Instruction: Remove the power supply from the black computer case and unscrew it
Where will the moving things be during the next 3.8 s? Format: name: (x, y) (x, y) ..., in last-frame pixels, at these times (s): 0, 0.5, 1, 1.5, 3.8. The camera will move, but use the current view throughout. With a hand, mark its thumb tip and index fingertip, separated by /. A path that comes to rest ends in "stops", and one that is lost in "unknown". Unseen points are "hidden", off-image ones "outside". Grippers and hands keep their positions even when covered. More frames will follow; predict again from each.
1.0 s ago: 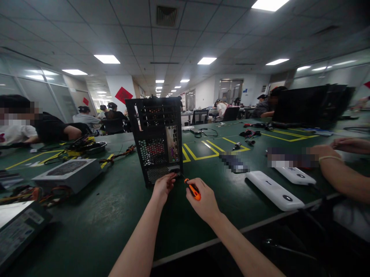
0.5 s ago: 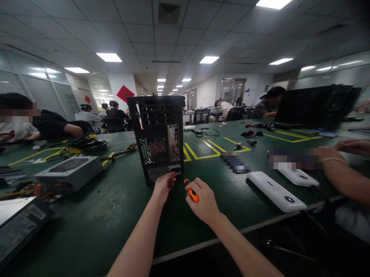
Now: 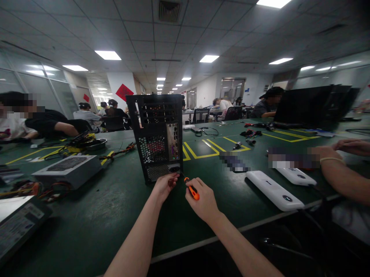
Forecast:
orange and black screwdriver: (191, 189) (189, 191) (192, 186) (192, 189) (150, 146)
black computer case: (157, 137) (157, 137) (157, 137) (157, 137) (122, 140)
left hand: (175, 176)/(177, 173) (176, 175)/(178, 172) (178, 174)/(180, 170) (179, 173)/(180, 170) (133, 173)/(132, 176)
right hand: (189, 190)/(187, 187) (189, 192)/(185, 189) (188, 187)/(186, 184) (190, 189)/(187, 185) (146, 144)/(148, 143)

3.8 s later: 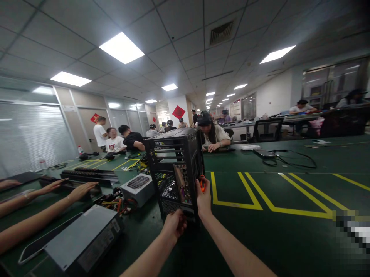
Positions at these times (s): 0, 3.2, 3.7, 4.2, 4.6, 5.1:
orange and black screwdriver: (202, 185) (259, 187) (228, 171) (191, 173) (184, 181) (183, 181)
black computer case: (175, 174) (162, 162) stops
left hand: (183, 211)/(182, 216) (167, 194)/(166, 196) (165, 191)/(169, 195) (166, 193)/(169, 194) (160, 197)/(160, 200) (145, 209)/(145, 211)
right hand: (198, 182)/(200, 179) (248, 186)/(256, 185) (222, 173)/(223, 169) (189, 177)/(187, 174) (182, 185)/(180, 180) (178, 184)/(181, 179)

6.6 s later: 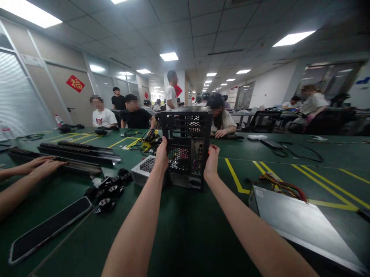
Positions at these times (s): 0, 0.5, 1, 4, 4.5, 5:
orange and black screwdriver: hidden (214, 170) (162, 190) hidden hidden hidden
black computer case: (186, 149) (190, 146) (190, 146) hidden hidden (146, 149)
silver power supply with honeycomb fan grille: (146, 171) (151, 172) (146, 175) (118, 240) (119, 246) (112, 245)
left hand: (165, 136)/(173, 136) (141, 165)/(137, 168) (132, 172)/(131, 171) (136, 171)/(139, 169) (118, 220)/(121, 227) (121, 231)/(119, 241)
right hand: (212, 146)/(211, 146) (194, 176)/(202, 170) (160, 202)/(156, 193) unknown

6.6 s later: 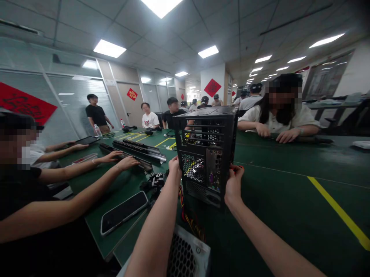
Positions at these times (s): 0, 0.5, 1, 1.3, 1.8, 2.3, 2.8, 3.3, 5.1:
orange and black screwdriver: hidden (182, 199) (184, 182) (208, 179) (240, 213) (218, 224) (222, 228) (229, 225) hidden
silver power supply with honeycomb fan grille: (185, 255) (185, 255) (162, 265) (165, 259) (165, 248) (163, 250) (174, 236) stops
left hand: (179, 155)/(182, 157) (150, 244)/(154, 244) outside (177, 274)/(182, 273) (182, 257)/(183, 254) (180, 257)/(179, 252) outside outside unknown

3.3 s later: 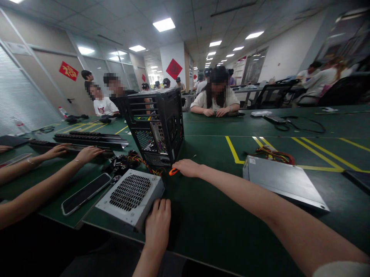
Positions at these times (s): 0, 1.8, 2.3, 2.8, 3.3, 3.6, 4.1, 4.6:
orange and black screwdriver: (173, 171) outside (329, 181) (330, 184) outside outside (362, 260) (360, 253)
left hand: (162, 211)/(169, 203) (302, 212)/(304, 211) unknown
right hand: (181, 168)/(177, 170) outside (322, 183)/(316, 187) (330, 185)/(316, 187) outside outside (366, 255)/(358, 247) (364, 253)/(358, 247)

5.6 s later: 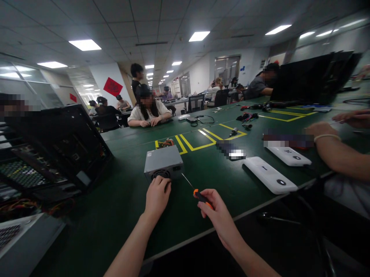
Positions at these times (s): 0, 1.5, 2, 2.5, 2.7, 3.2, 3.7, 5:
orange and black screwdriver: (202, 199) hidden hidden (207, 246) (201, 228) (193, 209) (187, 205) (187, 204)
left hand: (170, 183)/(172, 180) (154, 192)/(155, 190) (162, 212)/(165, 214) (177, 195)/(177, 202) (179, 180)/(180, 186) (164, 173)/(169, 172) (169, 174)/(167, 162) (169, 176)/(171, 178)

